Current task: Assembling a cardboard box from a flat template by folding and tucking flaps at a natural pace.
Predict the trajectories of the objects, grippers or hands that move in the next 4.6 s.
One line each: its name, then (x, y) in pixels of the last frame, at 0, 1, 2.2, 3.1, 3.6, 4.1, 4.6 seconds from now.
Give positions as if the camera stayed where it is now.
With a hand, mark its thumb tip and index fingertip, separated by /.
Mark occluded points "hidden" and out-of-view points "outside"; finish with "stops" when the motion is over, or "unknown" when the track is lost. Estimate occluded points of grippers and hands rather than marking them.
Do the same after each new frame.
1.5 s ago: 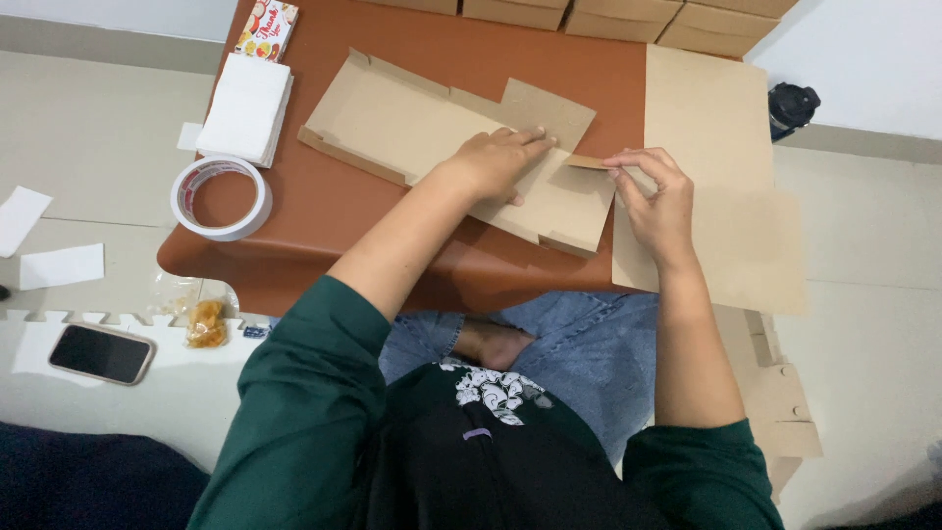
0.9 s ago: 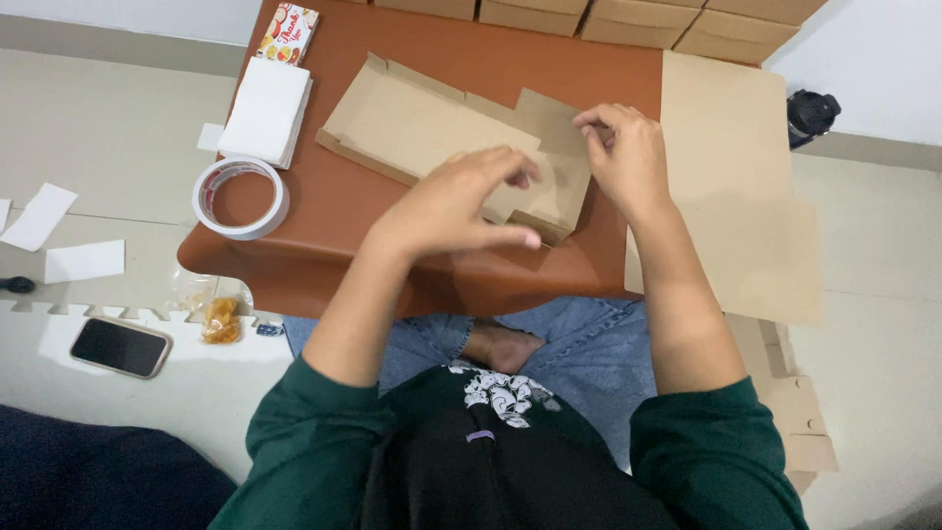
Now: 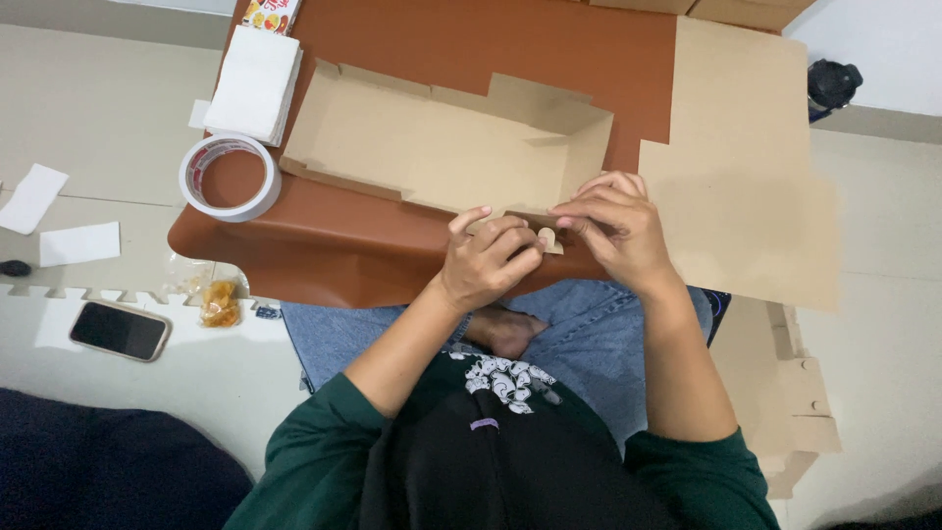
brown cardboard clamshell box: (449, 150) (459, 141) (527, 129) (526, 139) (526, 135) stops
left hand: (543, 239)/(531, 256) (546, 223)/(534, 236) (467, 237)/(464, 216) (451, 213)/(453, 221) (454, 214)/(457, 219) (466, 243)/(454, 220) (456, 217)/(452, 221)
right hand: (555, 220)/(553, 214) (555, 212)/(552, 223) (510, 207)/(508, 198) (475, 229)/(478, 251) (474, 217)/(476, 235) (471, 221)/(477, 226) (468, 218)/(466, 212)

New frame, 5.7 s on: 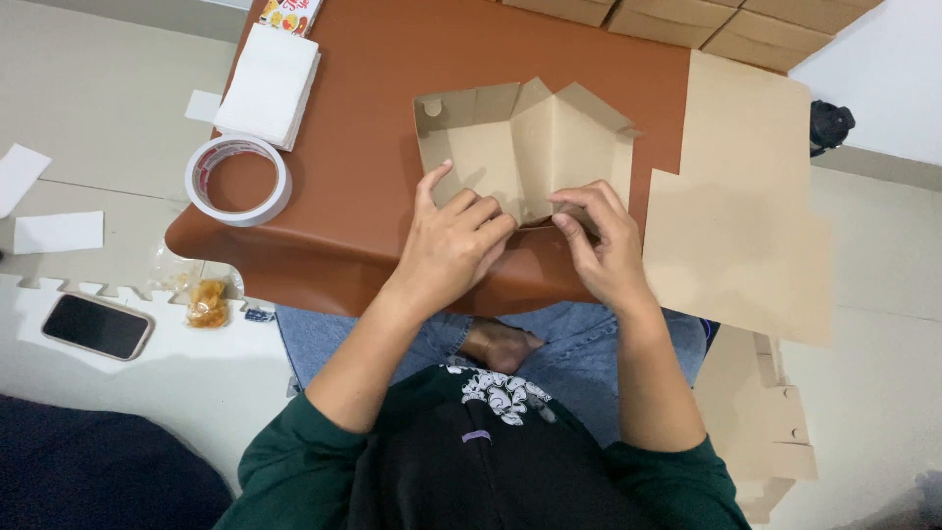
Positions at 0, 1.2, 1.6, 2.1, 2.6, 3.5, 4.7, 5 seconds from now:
brown cardboard clamshell box: (530, 152) (555, 154) (551, 157) (551, 138) (521, 130) (553, 135) (525, 150) (519, 141)
left hand: (508, 227)/(502, 231) (536, 245)/(521, 258) (531, 240)/(520, 254) (534, 234)/(519, 246) (524, 231)/(527, 209) (396, 205)/(432, 177) (492, 168)/(474, 168) (504, 201)/(499, 205)
right hand: (556, 213)/(550, 201) (544, 216)/(547, 229) (543, 223)/(546, 235) (544, 217)/(537, 223) (547, 201)/(524, 221) (604, 169)/(589, 177) (582, 238)/(580, 231) (571, 231)/(563, 227)

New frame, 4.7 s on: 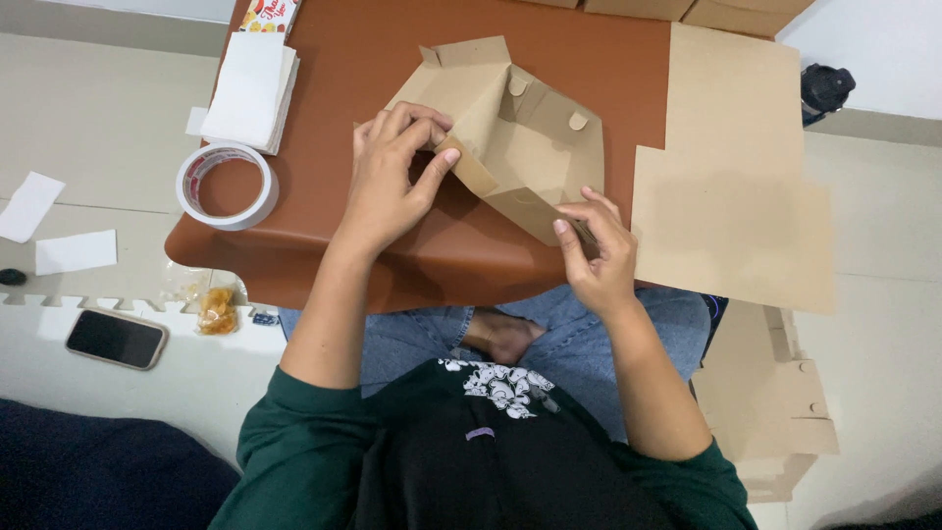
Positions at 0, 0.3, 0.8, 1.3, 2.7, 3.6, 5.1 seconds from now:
brown cardboard clamshell box: (493, 135) (486, 128) (521, 120) (519, 114) (486, 115) (496, 126) (505, 142)
left hand: (461, 155)/(443, 157) (478, 188)/(474, 192) (521, 188)/(517, 190) (528, 191)/(525, 187) (512, 202)/(542, 172) (413, 189)/(413, 187) (460, 228)/(460, 222)
right hand: (558, 219)/(555, 212) (546, 213)/(537, 209) (526, 212)/(528, 229) (529, 203)/(528, 224) (529, 215)/(536, 210) (532, 213)/(529, 184) (474, 222)/(476, 235)

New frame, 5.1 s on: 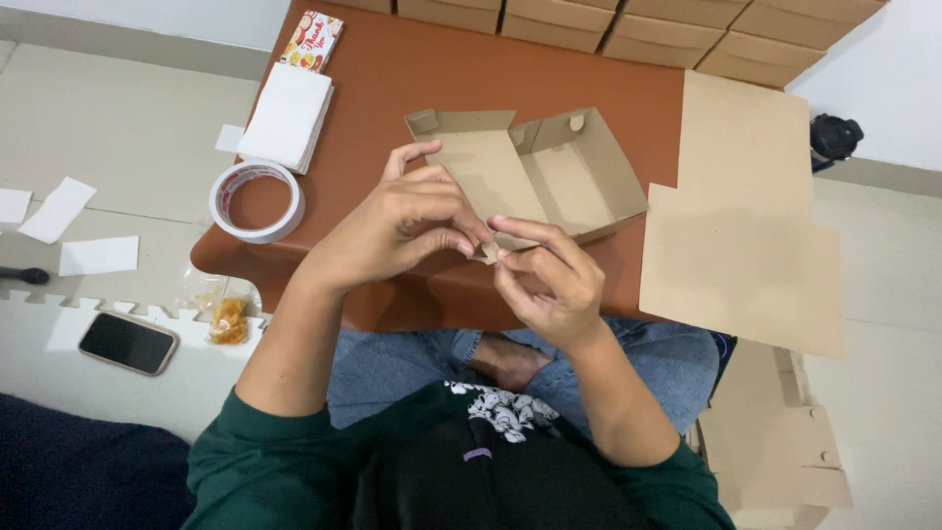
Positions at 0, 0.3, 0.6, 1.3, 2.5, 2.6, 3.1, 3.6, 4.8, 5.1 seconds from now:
brown cardboard clamshell box: (530, 177) (526, 172) (517, 174) (559, 204) (589, 209) (590, 209) (590, 209) (584, 207) (567, 205) (575, 199)
left hand: (483, 255)/(483, 249) (482, 261)/(480, 253) (488, 281)/(502, 221) (493, 268)/(502, 253) (564, 287)/(559, 289) (564, 289)/(561, 287) (570, 282)/(565, 286) (564, 302)/(572, 299) (590, 294)/(585, 294) (605, 285)/(592, 274)
right hand: (495, 250)/(497, 262) (493, 248)/(495, 257) (483, 266)/(485, 255) (665, 236)/(658, 249) (608, 267)/(587, 245) (608, 267)/(588, 247) (599, 287)/(571, 261) (597, 303)/(562, 285) (605, 304)/(613, 281) (612, 294)/(619, 276)

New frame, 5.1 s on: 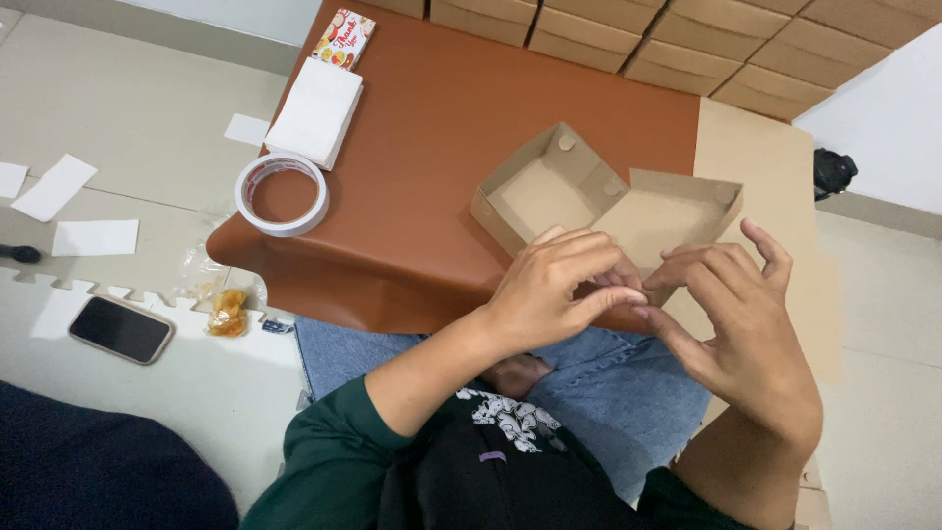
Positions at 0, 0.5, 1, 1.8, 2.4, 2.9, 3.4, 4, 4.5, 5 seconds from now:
brown cardboard clamshell box: (606, 213) (586, 180) (579, 154) stops
white folded paper napkin: (313, 112) (313, 112) (313, 112) (313, 112) (300, 92) (301, 81) (459, 127) (562, 208) (570, 207) (556, 188)
left hand: (643, 300)/(628, 289) (533, 258)/(533, 242) (555, 255)/(577, 232) (258, 142)/(270, 119) (231, 134)/(255, 126) (252, 141)/(256, 105) (391, 139)/(391, 132) (510, 180)/(521, 185) (527, 180)/(536, 180) (517, 126)/(511, 119)
right hand: (642, 309)/(651, 291) (729, 190)/(705, 194) (649, 152)/(674, 112) (440, 196)/(430, 158) (293, 145)/(291, 141) (293, 128)/(300, 131) (556, 111)/(540, 112) (591, 221)/(592, 227) (583, 211)/(591, 214) (645, 151)/(631, 151)

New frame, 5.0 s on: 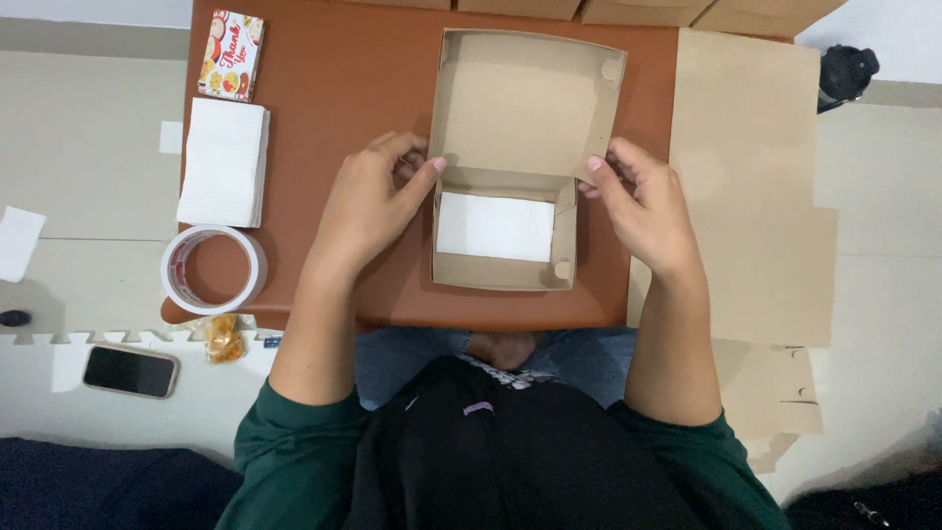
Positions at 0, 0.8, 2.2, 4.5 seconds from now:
brown cardboard clamshell box: (518, 169) (509, 224) (501, 227) outside
left hand: (437, 167)/(432, 153) (409, 210)/(443, 163) (447, 273)/(439, 262) outside
right hand: (594, 161)/(580, 158) (606, 221)/(577, 177) (553, 268)/(557, 252) outside

